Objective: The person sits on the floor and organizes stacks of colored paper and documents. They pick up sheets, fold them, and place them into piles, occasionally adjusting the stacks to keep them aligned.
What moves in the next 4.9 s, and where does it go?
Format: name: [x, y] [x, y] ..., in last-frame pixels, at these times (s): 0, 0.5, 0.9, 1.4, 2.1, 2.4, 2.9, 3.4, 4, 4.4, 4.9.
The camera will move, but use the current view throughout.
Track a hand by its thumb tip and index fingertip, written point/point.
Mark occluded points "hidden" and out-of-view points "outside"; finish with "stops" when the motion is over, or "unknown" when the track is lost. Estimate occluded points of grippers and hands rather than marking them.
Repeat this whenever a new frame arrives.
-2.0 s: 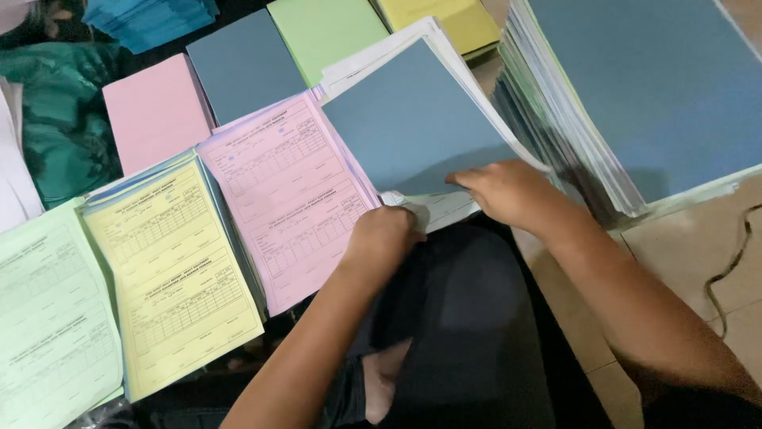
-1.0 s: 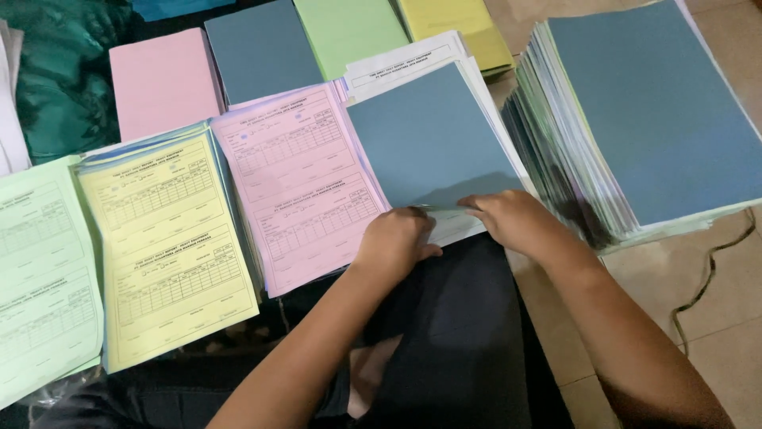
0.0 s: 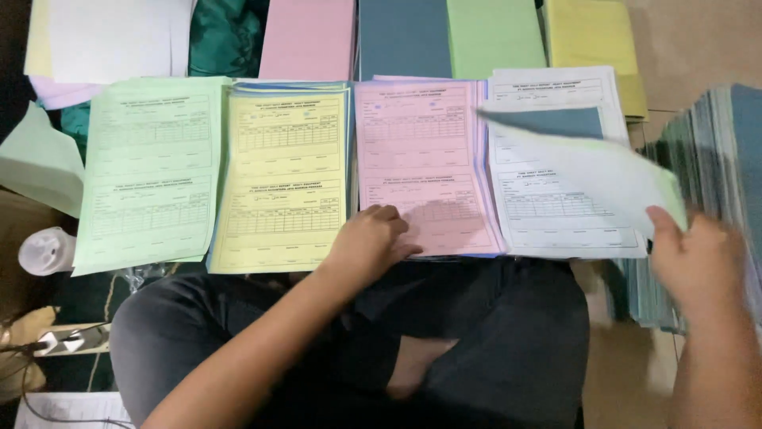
bundle of colored sheets with blue cover: [583, 161] [409, 154] [410, 152] [255, 162] [259, 156] [59, 112] [110, 164] [670, 72] [573, 149] [582, 148] [581, 158]
left hand: [417, 251]/[400, 237] [369, 250]/[368, 254] [310, 238]/[303, 223] [251, 273]/[244, 256] [149, 240]/[135, 226] [123, 266]/[122, 251] [1, 216]/[3, 208] [498, 238]/[504, 248] [532, 253]/[532, 238] [542, 253]/[538, 228] [537, 275]/[538, 254]
right hand: [654, 209]/[671, 244] [442, 234]/[421, 217] [462, 203]/[477, 205] [296, 229]/[283, 216] [286, 187]/[315, 176] [146, 188]/[127, 167] [135, 195]/[156, 200] [755, 93]/outside [600, 233]/[585, 221] [597, 229]/[583, 218] [613, 239]/[596, 224]

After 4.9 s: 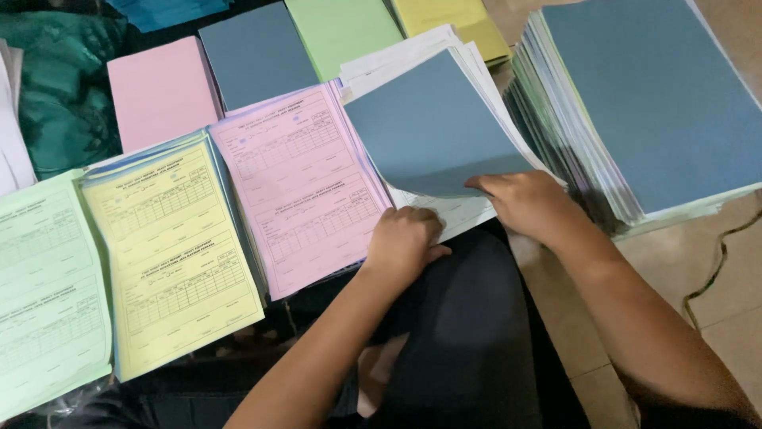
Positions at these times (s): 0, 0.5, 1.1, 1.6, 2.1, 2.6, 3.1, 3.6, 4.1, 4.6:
bundle of colored sheets with blue cover: [435, 129] [434, 133] [433, 132] [284, 134] [285, 185] [261, 205] [258, 171] [111, 277] [77, 223] outside
left hand: [442, 251]/[436, 232] [436, 237]/[431, 239] [396, 223]/[393, 207] [301, 292]/[293, 279] [283, 293]/[281, 298] [260, 277]/[260, 286] [178, 359]/[151, 345] [139, 356]/[137, 367] [7, 394]/outside outside
right hand: [490, 194]/[474, 184] [485, 203]/[467, 194] [484, 190]/[485, 176] [360, 197]/[325, 184] [334, 229]/[350, 232] [310, 262]/[336, 244] [298, 178]/[317, 177] [156, 351]/[159, 329] [108, 229]/[119, 217] [45, 363]/[33, 355]

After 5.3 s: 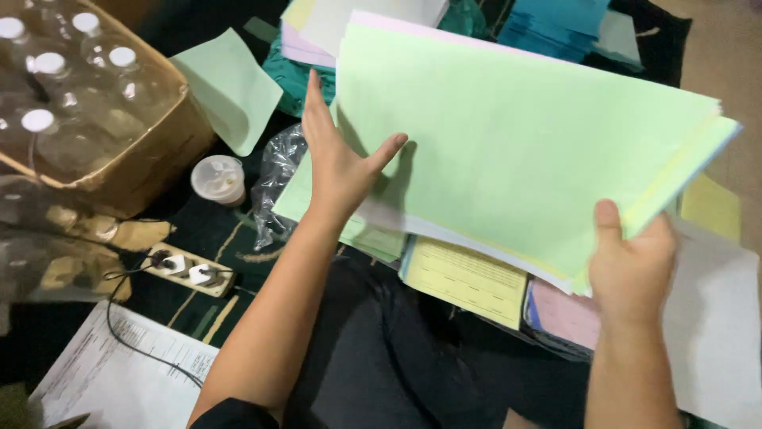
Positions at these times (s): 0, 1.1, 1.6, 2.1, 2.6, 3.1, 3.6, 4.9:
bundle of colored sheets with blue cover: [506, 149] [586, 253] [545, 220] [584, 233] [556, 266] [554, 235] [514, 252] [505, 248]
blank white sheet: [708, 322] [708, 322] [708, 322] [708, 322] [708, 322] [708, 322] [708, 322] [719, 342]
left hand: [401, 134]/[313, 75] [553, 225]/[602, 200] [522, 206]/[529, 182] [531, 214]/[549, 189] [533, 213]/[546, 209] [514, 217]/[522, 207] [463, 231]/[480, 228] [707, 382]/[720, 363]
right hand: [607, 206]/[618, 202] [694, 307]/outside [674, 291]/[686, 285] [653, 300]/[695, 278] [675, 294]/[692, 300] [662, 301]/[665, 292] [667, 326]/[651, 301] [757, 419]/[747, 411]

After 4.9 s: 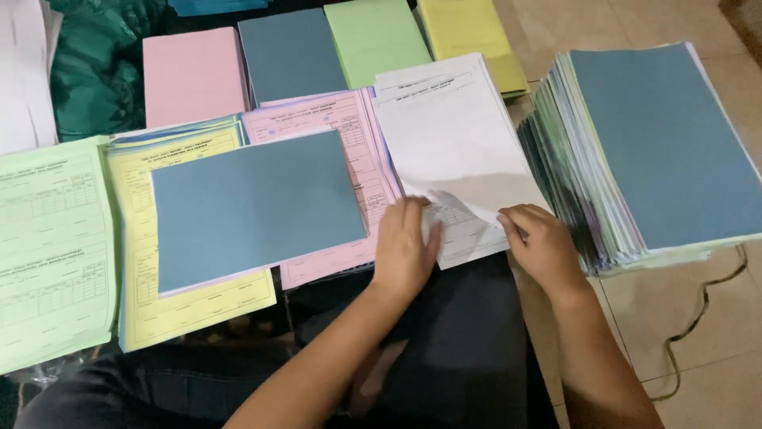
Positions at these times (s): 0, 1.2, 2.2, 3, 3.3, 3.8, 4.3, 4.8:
blank white sheet: [458, 167] [72, 154] outside outside outside outside stops
left hand: [436, 224]/[429, 202] [25, 181]/[45, 177] outside [42, 405]/[56, 401] [60, 400]/[71, 399] outside outside outside
right hand: [500, 219]/[496, 216] [139, 201]/[80, 192] outside/[2, 146] [57, 92]/[45, 91] [43, 100]/[25, 103] outside outside outside

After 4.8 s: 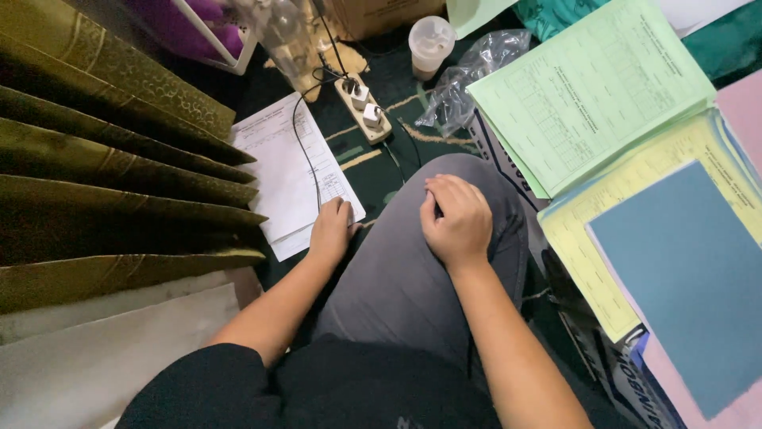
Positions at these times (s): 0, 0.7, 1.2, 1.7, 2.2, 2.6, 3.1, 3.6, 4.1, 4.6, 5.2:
white printed form: [292, 170] [334, 97] [752, 261] outside outside outside stops
left hand: [356, 226]/[347, 206] [394, 120]/[396, 114] [725, 392]/[745, 395] [689, 369]/[704, 373] [690, 281]/[711, 265] [680, 291]/[674, 238] [681, 283]/[671, 236] [677, 282]/[670, 234] [673, 280]/[669, 234] stops
right hand: [431, 192]/[426, 192] [477, 160]/[472, 160] [672, 343]/[680, 330] outside outside outside outside outside outside outside outside/[738, 311]

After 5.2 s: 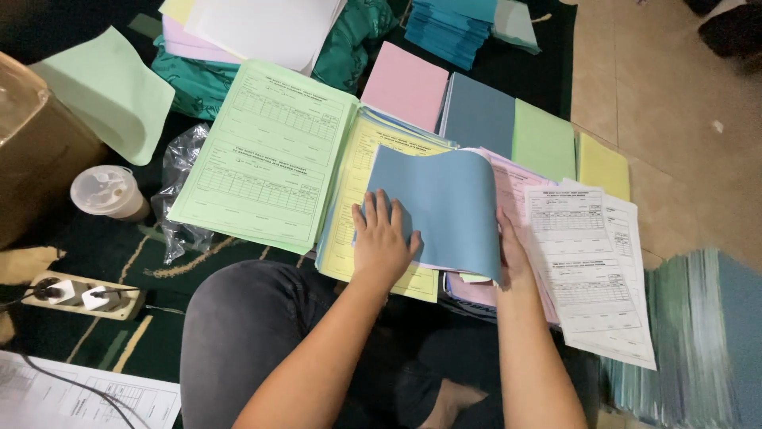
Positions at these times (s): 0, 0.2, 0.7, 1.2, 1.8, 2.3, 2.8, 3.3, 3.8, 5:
bundle of colored sheets with blue cover: [437, 211] [448, 215] [400, 206] [400, 212] [513, 237] [495, 226] [495, 287] [740, 332] [643, 249] [526, 215]
left hand: [418, 232]/[395, 203] [418, 233]/[394, 203] [411, 234]/[395, 204] [406, 215]/[380, 182] [409, 203]/[415, 192] [426, 210]/[417, 194] [428, 244]/[429, 242] [564, 279]/[566, 281] [579, 344]/[580, 320] [471, 305]/[463, 288]
right hand: [496, 205]/[468, 213] [511, 215]/[506, 211] [409, 269]/[403, 225] [418, 283]/[401, 241] [555, 280]/[555, 290] [551, 261]/[563, 250] [589, 340]/[619, 320] outside [679, 316]/[651, 290] [551, 273]/[529, 259]

